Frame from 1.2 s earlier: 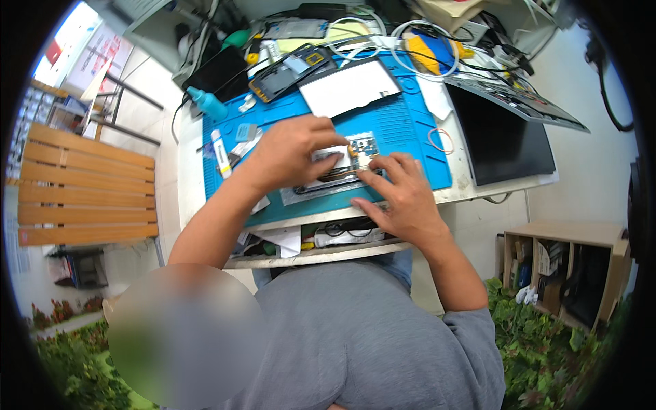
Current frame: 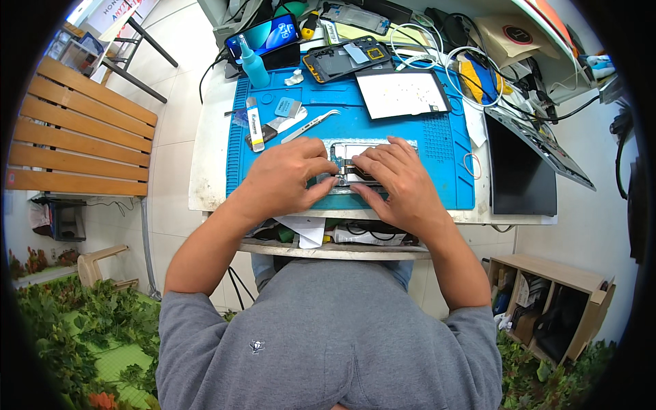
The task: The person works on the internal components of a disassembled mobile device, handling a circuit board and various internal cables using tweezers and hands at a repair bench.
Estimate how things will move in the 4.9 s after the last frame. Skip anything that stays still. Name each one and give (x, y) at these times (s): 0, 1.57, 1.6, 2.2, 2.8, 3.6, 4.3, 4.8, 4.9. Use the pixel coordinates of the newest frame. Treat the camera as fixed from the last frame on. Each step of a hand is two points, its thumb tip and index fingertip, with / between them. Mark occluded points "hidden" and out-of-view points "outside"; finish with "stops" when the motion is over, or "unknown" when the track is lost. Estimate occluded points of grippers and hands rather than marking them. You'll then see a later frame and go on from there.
opened smartphone with exposed battery and circuit board: (367, 168) (367, 169) (367, 169) (367, 168) (368, 168) (363, 164) (363, 164) (367, 160) (363, 151)
left hand: (329, 181)/(333, 171) (333, 182)/(339, 171) (334, 184)/(340, 172) (333, 178)/(336, 170) (339, 171)/(326, 169) (329, 167)/(317, 162) (333, 169)/(323, 164) (331, 171)/(317, 157) (338, 172)/(322, 143)
right hand: (356, 188)/(356, 163) (357, 178)/(365, 168) (358, 178)/(366, 168) (357, 177)/(364, 166) (367, 174)/(365, 153) (375, 173)/(372, 165) (359, 185)/(360, 156) (354, 186)/(351, 136) (349, 177)/(355, 126)

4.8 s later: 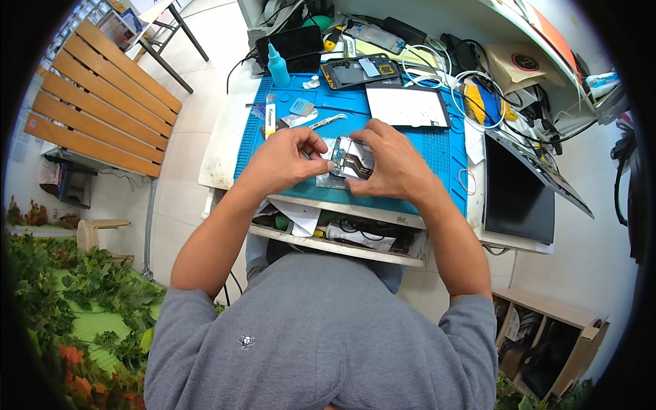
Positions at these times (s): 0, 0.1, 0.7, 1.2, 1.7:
opened smartphone with exposed battery and circuit board: (366, 163) (363, 155) (354, 166) (346, 179) (345, 184)
left hand: (331, 168)/(322, 155) (337, 170)/(328, 143) (352, 136)/(353, 109) (360, 157)/(374, 136) (356, 171)/(370, 157)
right hand: (351, 185)/(355, 140) (348, 176)/(359, 131) (379, 139)/(386, 119) (376, 177)/(383, 162) (372, 180)/(382, 162)

